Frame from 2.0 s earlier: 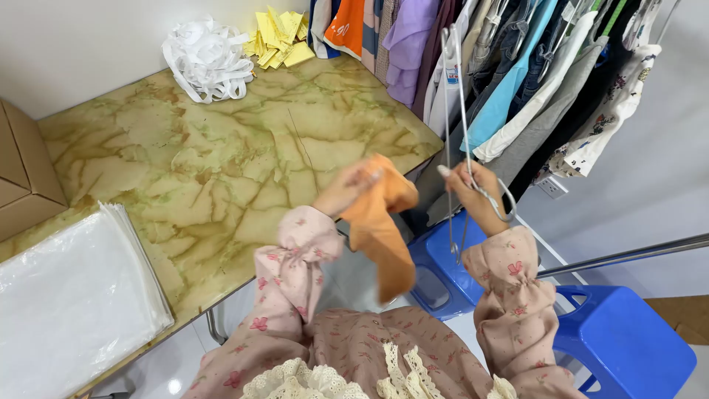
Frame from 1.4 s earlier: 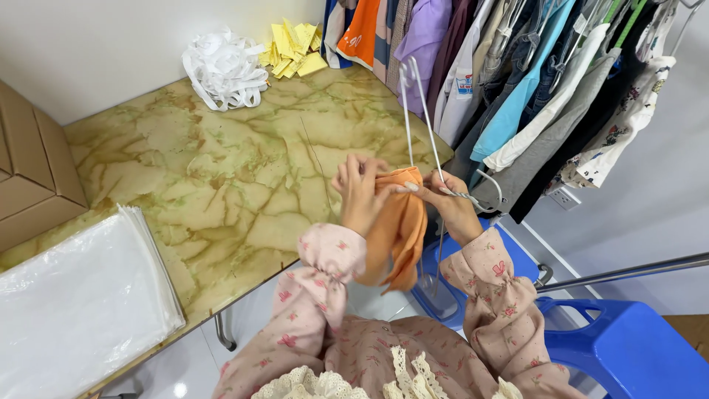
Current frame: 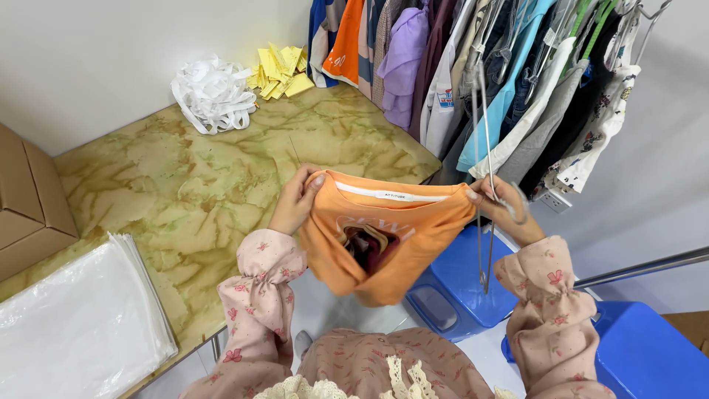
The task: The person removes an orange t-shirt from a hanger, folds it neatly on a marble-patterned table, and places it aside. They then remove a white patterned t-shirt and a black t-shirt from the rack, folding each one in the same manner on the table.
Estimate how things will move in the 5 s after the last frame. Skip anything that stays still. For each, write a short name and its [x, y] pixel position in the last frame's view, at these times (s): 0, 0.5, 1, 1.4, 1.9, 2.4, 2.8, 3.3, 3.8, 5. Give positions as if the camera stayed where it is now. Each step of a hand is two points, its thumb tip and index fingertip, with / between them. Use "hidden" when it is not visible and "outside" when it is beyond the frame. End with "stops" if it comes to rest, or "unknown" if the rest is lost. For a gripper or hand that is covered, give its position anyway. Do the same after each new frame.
light orange printed t-shirt: [382, 235] [381, 238] [357, 248] [353, 240] [361, 236] [380, 242] [368, 237] [362, 243] [444, 308] [665, 192]
silver wire hanger: [485, 177] [463, 163] [467, 166] [398, 199] [431, 195] [404, 195] [383, 181] [384, 191] [490, 256] outside
left hand: [321, 177]/[324, 174] [362, 186]/[366, 184] [360, 197]/[364, 194] [337, 184]/[343, 178] [298, 201]/[296, 204] [349, 211]/[345, 203] [316, 193]/[308, 193] [318, 190]/[308, 192] [396, 203]/[401, 203] [543, 128]/[549, 138]
right hand: [469, 192]/[490, 196] [488, 165]/[466, 184] [501, 170]/[472, 197] [412, 188]/[409, 207] [436, 174]/[430, 178] [395, 181]/[394, 194] [456, 208]/[447, 195] [490, 247]/[484, 221] [549, 324]/[554, 346] [679, 174]/[687, 151]

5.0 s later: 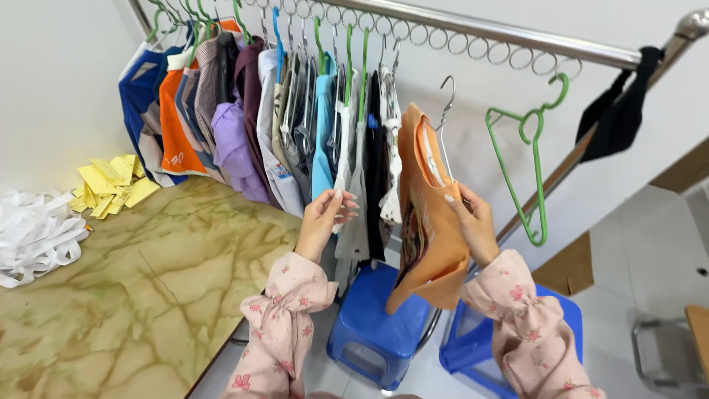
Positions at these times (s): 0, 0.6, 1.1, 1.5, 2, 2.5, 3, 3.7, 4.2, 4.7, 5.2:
light orange printed t-shirt: [430, 222] [405, 199] [385, 264] [385, 264] [385, 264] [385, 264] [385, 264] [385, 264] [385, 264] [385, 264] hidden
silver wire hanger: [442, 144] [419, 101] [403, 105] [403, 105] hidden hidden hidden hidden hidden hidden hidden
left hand: [340, 191]/[350, 197] [319, 187]/[330, 192] [318, 203]/[329, 206] [212, 267]/[224, 266] outside outside outside outside outside outside outside
right hand: [443, 198]/[443, 179] [417, 150]/[420, 136] [409, 177]/[412, 166] [333, 209]/[331, 201] [160, 279]/[157, 271] [137, 289]/[135, 282] [140, 317]/[134, 299] [145, 310]/[135, 301] [149, 309]/[136, 301] [140, 323]/[136, 303] [138, 324]/[133, 304]

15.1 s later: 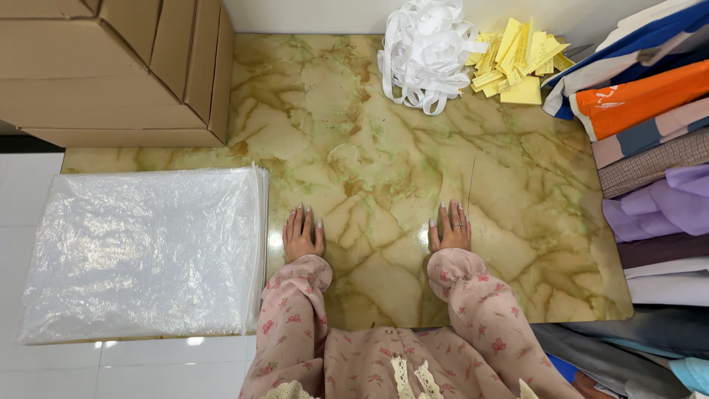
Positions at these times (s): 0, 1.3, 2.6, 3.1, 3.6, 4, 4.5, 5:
light orange printed t-shirt: [589, 387] [589, 387] [589, 387] [589, 387] outside outside outside outside
left hand: [320, 223]/[310, 208] [339, 201]/[340, 190] outside/[584, 398] outside outside outside outside outside
right hand: [431, 223]/[441, 205] [504, 250]/[501, 240] outside outside outside outside outside outside

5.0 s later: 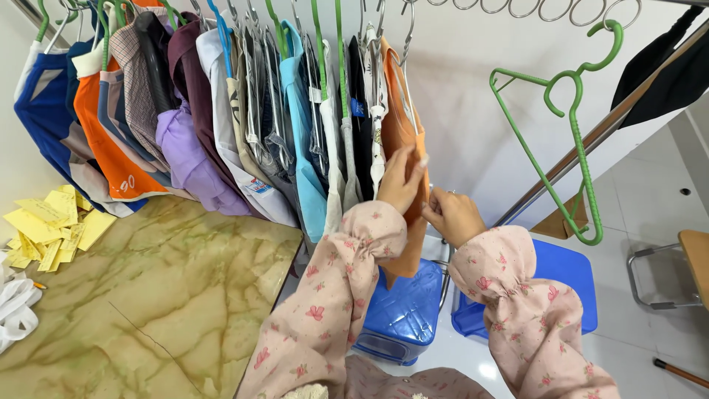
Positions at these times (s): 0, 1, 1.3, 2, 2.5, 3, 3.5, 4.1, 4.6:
light orange printed t-shirt: [407, 155] [395, 162] [394, 162] [396, 177] [394, 176] [405, 202] [420, 276] [441, 277] [425, 316]
left hand: [427, 161]/[416, 144] [422, 207]/[412, 184] [419, 205]/[407, 197] [403, 201]/[408, 215] [410, 203]/[414, 211] [415, 237]/[412, 250] [425, 235]/[407, 221] [424, 232]/[416, 203] [398, 281]/[382, 265]
right hand: [423, 205]/[435, 211] [413, 221]/[411, 217] [409, 229]/[409, 223] [412, 222]/[407, 218] [407, 225]/[402, 222] [414, 241]/[412, 240] [435, 254]/[447, 255] [440, 244]/[434, 226] [430, 262]/[421, 258]

